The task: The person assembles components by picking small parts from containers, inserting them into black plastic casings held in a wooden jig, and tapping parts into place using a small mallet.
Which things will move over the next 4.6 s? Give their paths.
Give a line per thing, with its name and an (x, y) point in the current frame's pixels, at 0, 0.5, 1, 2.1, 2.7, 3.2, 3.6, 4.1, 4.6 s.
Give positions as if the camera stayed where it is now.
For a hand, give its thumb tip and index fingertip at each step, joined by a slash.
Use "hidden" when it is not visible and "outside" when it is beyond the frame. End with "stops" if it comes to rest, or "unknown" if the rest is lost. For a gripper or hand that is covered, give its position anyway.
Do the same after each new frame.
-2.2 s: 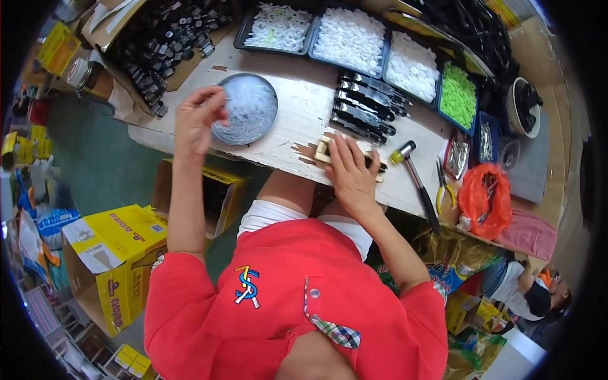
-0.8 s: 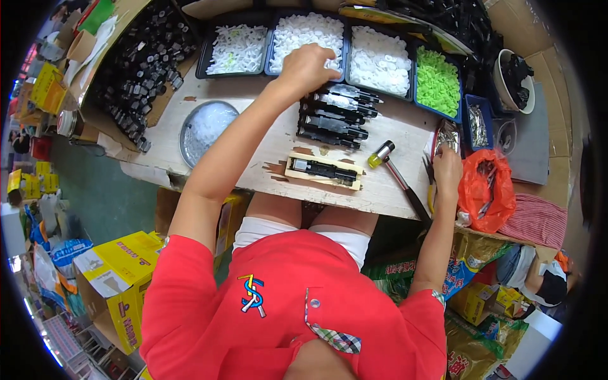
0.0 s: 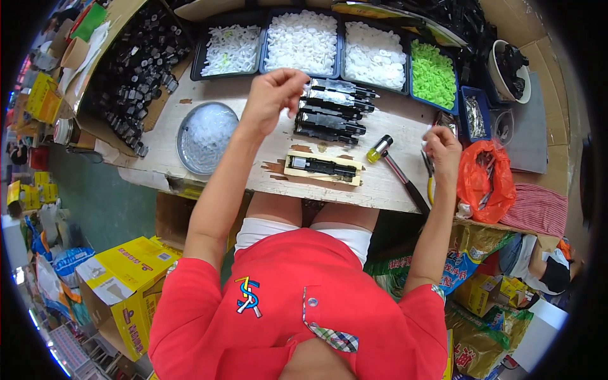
small white plastic gear: (306, 84) (312, 140) (309, 146) (313, 157) (310, 163) (310, 163) (310, 163) hidden hidden
white plastic disc gear: hidden hidden hidden hidden hidden (390, 65) (371, 69) (329, 158) (330, 164)
left hand: (306, 77)/(309, 78) (314, 145)/(319, 134) (313, 151)/(315, 135) (310, 162)/(307, 152) (374, 73)/(377, 70) (375, 70)/(377, 70) (368, 72)/(371, 67) (324, 158)/(324, 153) (323, 167)/(325, 163)
right hand: (428, 134)/(427, 135) (328, 133)/(325, 135) (319, 146)/(319, 143) (328, 159)/(327, 154) (444, 142)/(444, 140) (449, 141)/(447, 135) (432, 132)/(431, 128) (340, 151)/(335, 147) (338, 158)/(334, 155)

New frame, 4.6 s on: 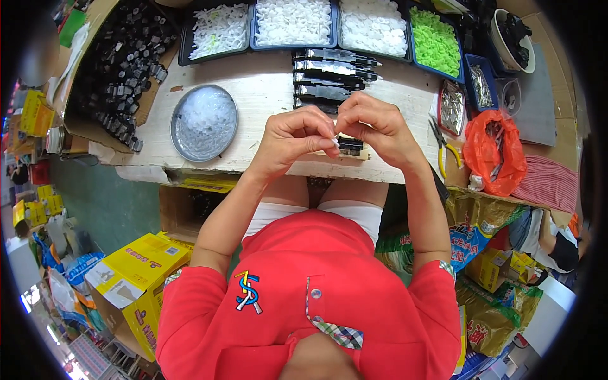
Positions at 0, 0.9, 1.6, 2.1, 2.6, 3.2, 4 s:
white plastic disc gear: (335, 139) (333, 128) (324, 137) (318, 139) (316, 140) hidden hidden
left hand: (328, 142)/(329, 138) (324, 137)/(328, 133) (311, 143)/(311, 139) (313, 143)/(313, 136) (317, 150)/(317, 137) (318, 146)/(318, 137) (414, 42)/(416, 40)
right hand: (343, 131)/(340, 128) (343, 137)/(342, 128) (340, 141)/(340, 137) (331, 144)/(332, 140) (331, 148)/(330, 142) (363, 136)/(361, 131) (452, 110)/(449, 108)

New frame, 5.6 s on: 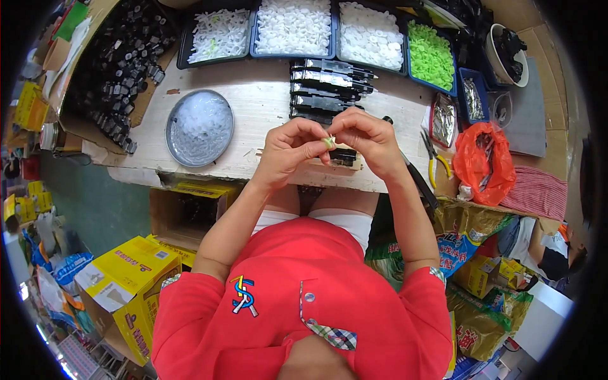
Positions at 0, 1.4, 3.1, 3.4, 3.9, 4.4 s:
small green plastic gear: (330, 142) (318, 144) (318, 151) stops
small white plastic lever: hidden hidden hidden (183, 67) (203, 126) (210, 113)
flat metal strip: hidden hidden hidden hidden (492, 140) (467, 125)
left hand: (322, 146)/(324, 136) (313, 156)/(315, 152) (212, 28)/(213, 25) (177, 73)/(178, 64) (205, 132)/(204, 127) (210, 123)/(211, 116)
right hand: (336, 142)/(332, 135) (332, 156)/(328, 151) (470, 173)/(469, 172) (467, 175)/(463, 172) (493, 144)/(494, 139) (461, 129)/(462, 119)

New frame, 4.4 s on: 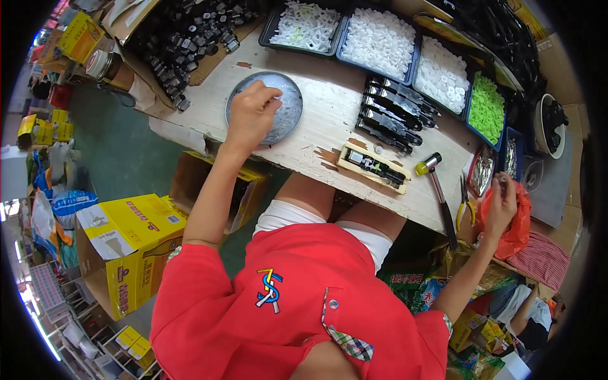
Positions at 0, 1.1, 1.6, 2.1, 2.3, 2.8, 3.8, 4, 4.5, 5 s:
small white plastic lever: (279, 97) (361, 145) (368, 154) (365, 161) hidden hidden hidden hidden hidden hidden
flat metal strip: (502, 180) (381, 157) (391, 162) (401, 167) (399, 172) (395, 170) (392, 173) (392, 171) (401, 175) (401, 175)
left hand: (277, 106)/(280, 100) (349, 147)/(354, 140) (358, 157)/(365, 151) (362, 163)/(371, 148) (368, 168)/(375, 154) (369, 174)/(376, 160) (368, 173)/(369, 171) (369, 171)/(368, 169) (364, 176)/(363, 174) (367, 176)/(368, 174)
right hand: (495, 183)/(499, 174) (375, 165)/(380, 154) (381, 170)/(384, 155) (402, 179)/(403, 167) (405, 182)/(408, 172) (399, 179)/(401, 168) (400, 186)/(398, 174) (403, 188)/(396, 178) (477, 76)/(476, 72) (487, 34)/(492, 32)

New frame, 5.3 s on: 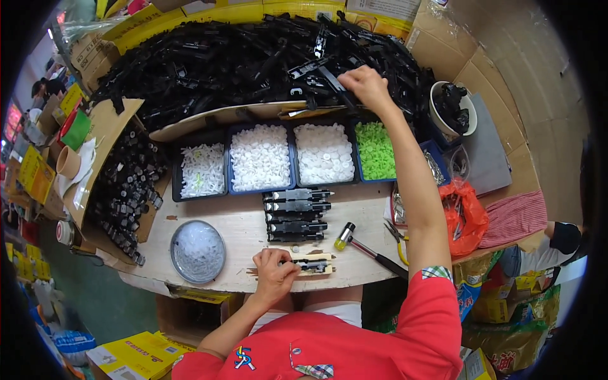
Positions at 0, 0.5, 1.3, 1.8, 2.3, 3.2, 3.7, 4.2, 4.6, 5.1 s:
small mallet with yellow tip: (372, 254) (372, 254) (372, 254) (372, 254) (369, 250) (339, 276) (328, 279) (316, 256) (306, 268) (387, 244)
black plastic casing half: (306, 266) (306, 266) (306, 266) (306, 266) (306, 266) (306, 266) (306, 266) (306, 266) (306, 266) (305, 243)
black plastic casing cover: hidden (358, 71) (292, 265) (287, 264) (302, 263) (305, 262) (297, 261) (302, 265) (290, 262) (306, 240)
left hand: (297, 271)/(296, 269) (298, 278)/(297, 277) (274, 271)/(273, 254) (278, 270)/(281, 255) (274, 271)/(297, 262) (289, 271)/(297, 262) (278, 264)/(291, 242) (289, 279)/(294, 264) (307, 290)/(308, 276) (290, 246)/(297, 238)
right hand: (348, 76)/(350, 75) (369, 81)/(353, 75) (303, 269)/(299, 255) (293, 269)/(287, 255) (364, 244)/(365, 233) (334, 270)/(336, 263) (313, 273)/(317, 267) (309, 247)/(315, 246) (292, 260)/(298, 258) (375, 229)/(375, 221)

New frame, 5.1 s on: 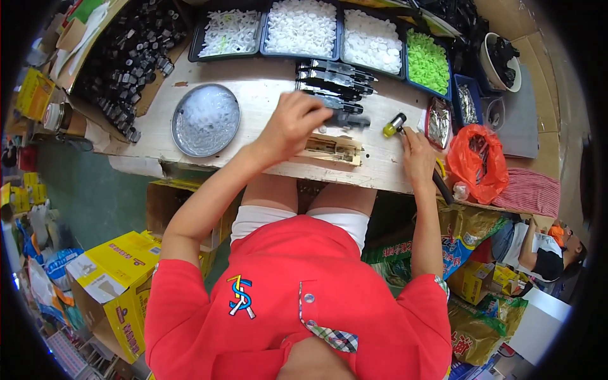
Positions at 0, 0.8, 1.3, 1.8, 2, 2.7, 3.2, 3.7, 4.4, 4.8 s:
black plastic casing half: (338, 120) (332, 81) stops
black plastic casing cover: (338, 118) (332, 79) stops
black plastic casing half: hidden outside (363, 137) (323, 148) (322, 149) (326, 150) (314, 147) (317, 145) (324, 147) (324, 147)
small gray-black block part: hidden hidden hidden hidden hidden (164, 64) (269, 131) (301, 141) stops
left hand: (316, 124)/(329, 113) (304, 132)/(303, 129) (320, 130)/(318, 132) (265, 128)/(268, 123) (267, 135)/(269, 134) (173, 79)/(168, 76) (272, 129)/(271, 121) (298, 137)/(294, 136) (263, 120)/(259, 117) (256, 130)/(253, 130)
right hand: (405, 136)/(406, 129) outside (380, 147)/(371, 132) (307, 161)/(297, 140) (309, 162)/(300, 140) (308, 162)/(300, 141) (326, 151)/(323, 136) (326, 154)/(323, 144) (409, 139)/(408, 130) (443, 135)/(442, 132)

